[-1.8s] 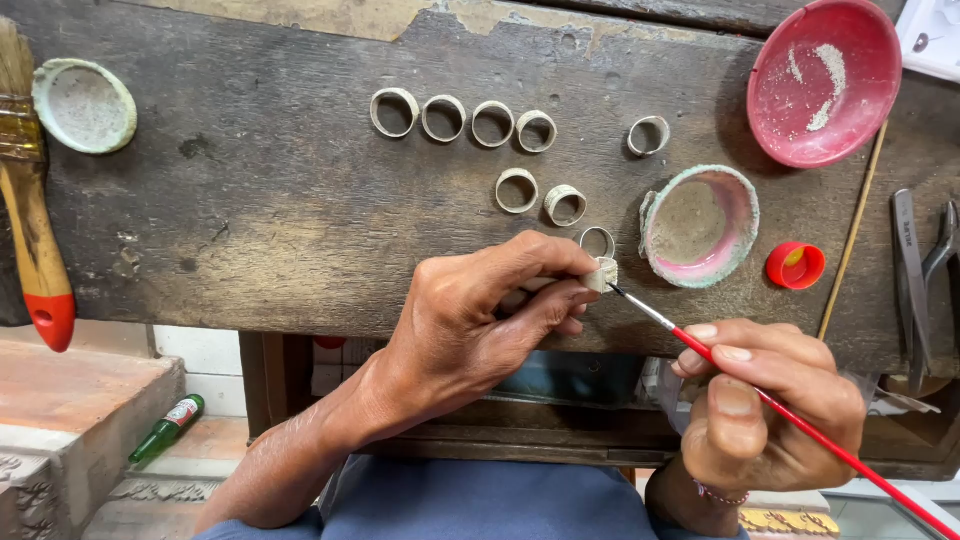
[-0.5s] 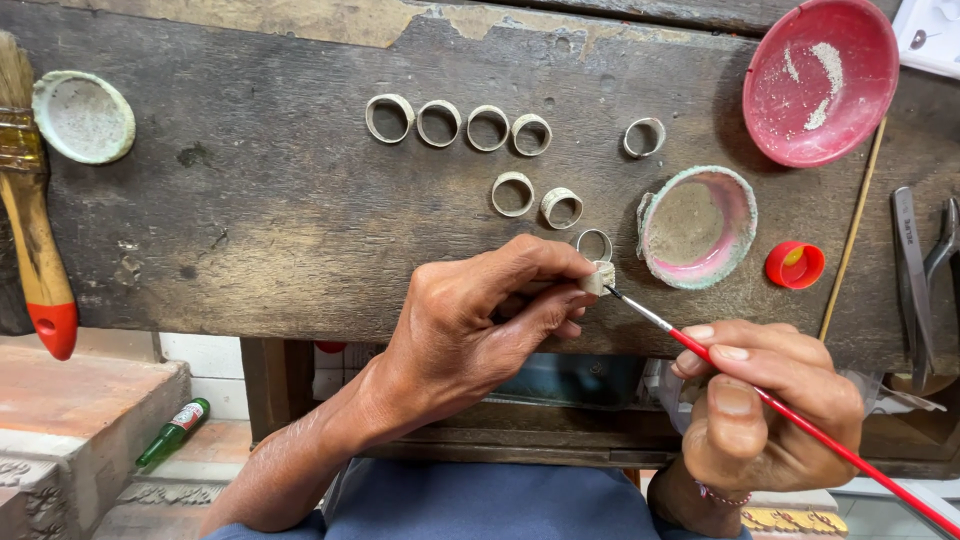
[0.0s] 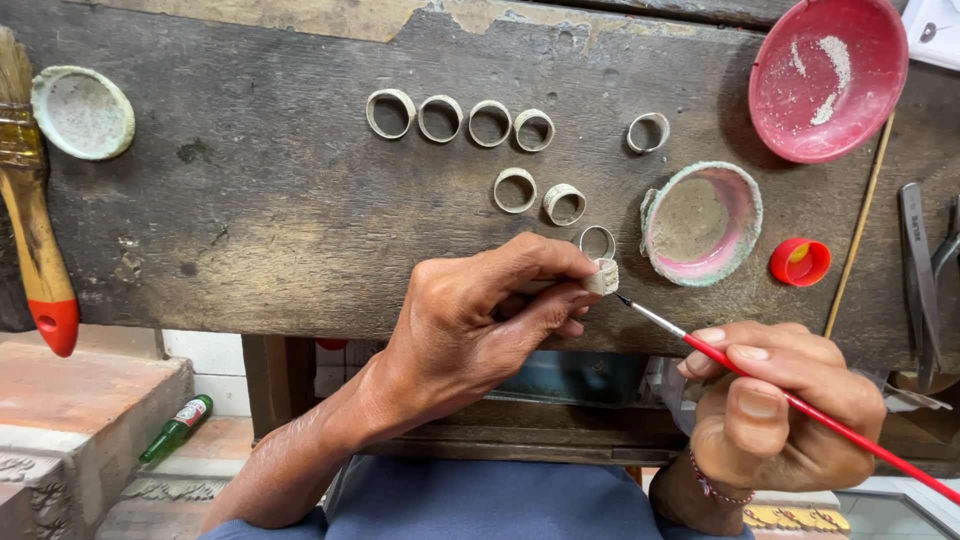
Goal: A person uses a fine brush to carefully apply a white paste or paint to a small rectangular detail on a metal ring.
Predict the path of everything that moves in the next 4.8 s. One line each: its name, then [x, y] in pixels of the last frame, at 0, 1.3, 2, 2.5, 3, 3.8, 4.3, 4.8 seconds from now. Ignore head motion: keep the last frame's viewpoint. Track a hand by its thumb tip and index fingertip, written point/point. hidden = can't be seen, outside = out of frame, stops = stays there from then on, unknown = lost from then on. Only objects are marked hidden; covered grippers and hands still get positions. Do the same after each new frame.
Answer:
fine red-handled paintbrush: [789, 399] [824, 325] [815, 331] [788, 393] stops
right hand: [752, 374]/[750, 357] [799, 300]/[789, 293] [820, 322]/[805, 317] [756, 369]/[762, 355] [754, 364]/[759, 355] [753, 361]/[758, 352] [754, 365]/[754, 350] [763, 371]/[769, 357]

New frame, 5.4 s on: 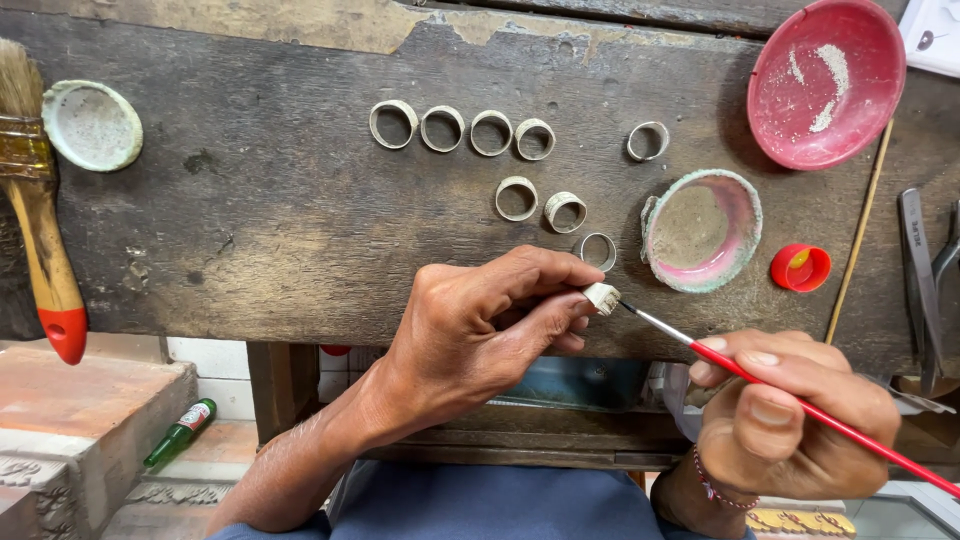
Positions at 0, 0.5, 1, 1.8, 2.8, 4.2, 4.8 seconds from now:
wide patterned silver ring: [602, 299] [601, 290] [598, 290] [639, 334] [622, 313] [614, 300] [614, 301]
fine red-handled paintbrush: [792, 399] [807, 398] [811, 389] [724, 347] [720, 342] [790, 392] [787, 391]
left hand: [588, 306]/[595, 286] [587, 308]/[591, 288] [582, 306]/[584, 292] [625, 349]/[633, 321] [598, 322]/[605, 306] [600, 316]/[602, 297] [600, 317]/[602, 294]
right hand: [761, 379]/[761, 363] [776, 377]/[787, 356] [788, 376]/[799, 352] [653, 354]/[702, 311] [671, 338]/[710, 309] [759, 367]/[757, 358] [757, 367]/[754, 353]

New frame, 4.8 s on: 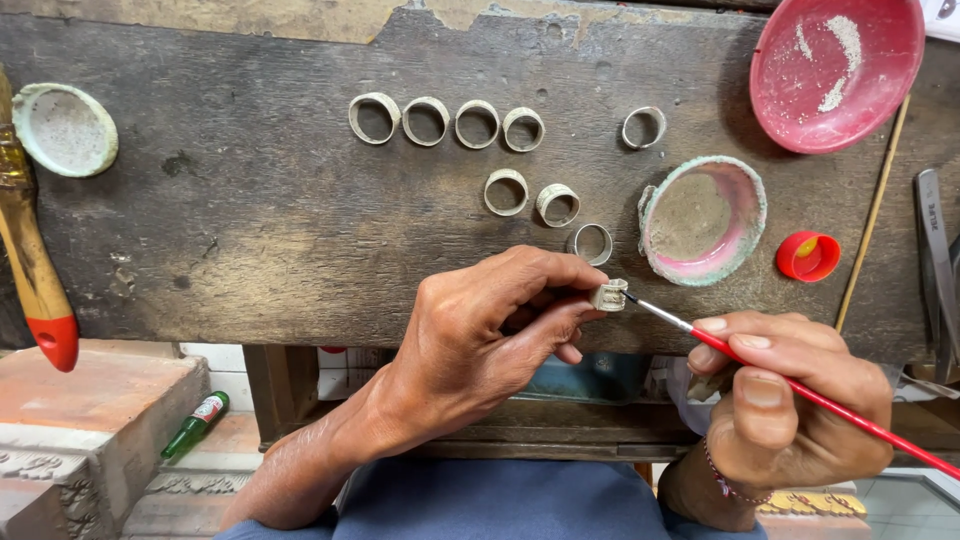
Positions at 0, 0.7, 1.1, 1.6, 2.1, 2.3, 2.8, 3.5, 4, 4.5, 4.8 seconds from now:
fine red-handled paintbrush: [792, 386] [821, 360] [828, 306] [822, 305] [827, 321] [820, 352] [803, 383] [800, 379] [801, 378] [798, 378] [792, 377]
right hand: [760, 361]/[757, 346] [814, 357]/[804, 334] [815, 287]/[783, 274] [804, 286]/[791, 276] [835, 313]/[813, 300] [819, 338]/[807, 335] [781, 368]/[777, 353] [774, 363]/[770, 348] [775, 363]/[771, 348] [773, 364]/[773, 349] [768, 361]/[765, 346]

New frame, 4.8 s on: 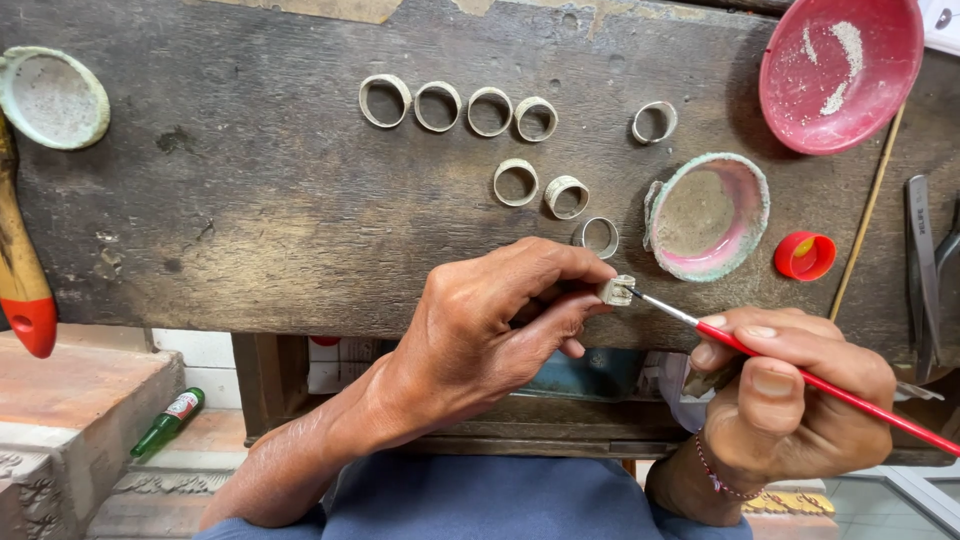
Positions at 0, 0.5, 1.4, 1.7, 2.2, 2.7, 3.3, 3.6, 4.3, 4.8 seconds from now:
fine red-handled paintbrush: [795, 370] [812, 357] [824, 315] [823, 315] [827, 345] [791, 390] [785, 390] stops
right hand: [774, 354]/[767, 341] [809, 346]/[793, 338] [803, 288]/[794, 283] [805, 293]/[796, 286] [833, 335]/[815, 331] [770, 370]/[768, 353] [767, 373]/[766, 354] [769, 374]/[767, 356] [766, 365]/[760, 350] [771, 367]/[769, 351]

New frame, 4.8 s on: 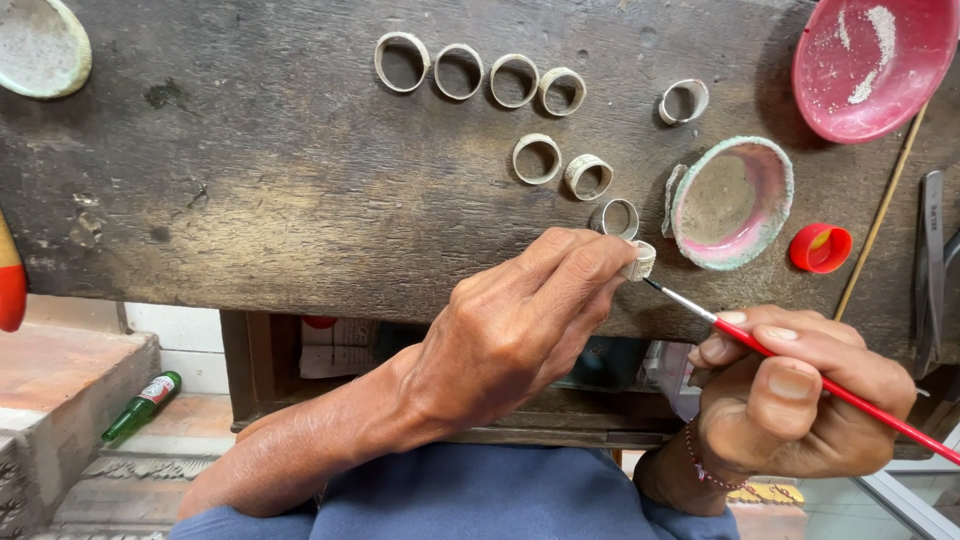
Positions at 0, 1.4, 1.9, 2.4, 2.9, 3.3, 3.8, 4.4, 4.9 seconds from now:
fine red-handled paintbrush: [807, 374] [810, 376] [813, 380] [809, 379] [808, 377] [811, 378] [862, 335] [849, 334] [844, 331]
right hand: [797, 357]/[789, 341] [799, 358]/[788, 340] [799, 365]/[791, 348] [792, 351]/[781, 339] [797, 357]/[786, 341] [801, 359]/[788, 345] [839, 309]/[837, 302] [805, 293]/[807, 284] [803, 297]/[806, 285]

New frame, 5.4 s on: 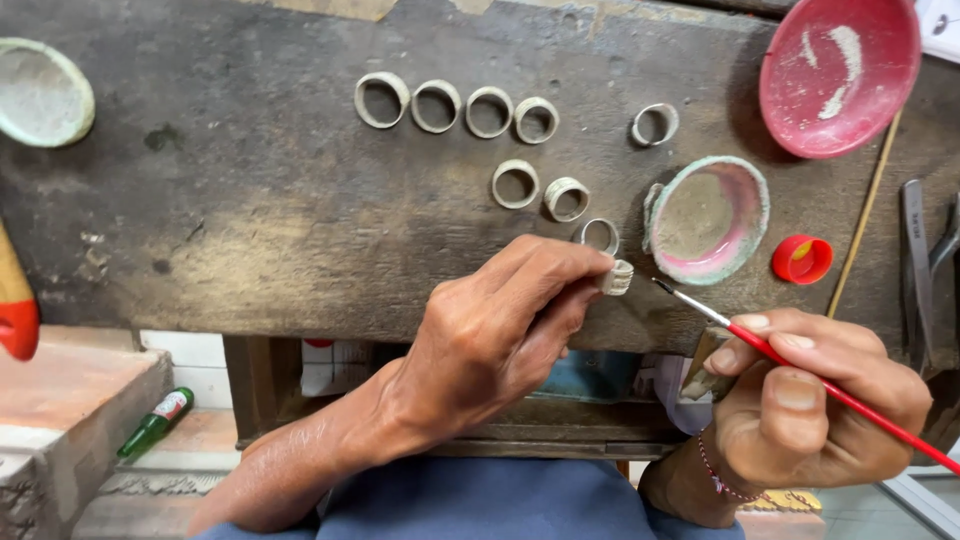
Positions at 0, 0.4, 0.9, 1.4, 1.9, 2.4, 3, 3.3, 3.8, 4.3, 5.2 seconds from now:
fine red-handled paintbrush: [810, 376] [791, 397] [787, 394] [787, 394] [788, 392] [798, 395] [790, 391] [791, 390] [792, 382] [826, 351] [825, 336]
left hand: [592, 286]/[601, 267] [591, 285]/[601, 272] [593, 288]/[603, 270] [589, 289]/[603, 272] [591, 289]/[602, 275] [593, 293]/[602, 283] [592, 292]/[602, 290] [591, 294]/[603, 290] [591, 290]/[604, 287] [590, 290]/[607, 283] [587, 288]/[606, 273]
right hand: [794, 367]/[807, 354] [752, 370]/[762, 362] [746, 367]/[754, 356] [746, 366]/[757, 355] [756, 369]/[762, 360] [779, 381]/[775, 363] [766, 371]/[761, 351] [774, 373]/[764, 352] [778, 369]/[771, 346] [810, 334]/[800, 318] [787, 300]/[785, 296]

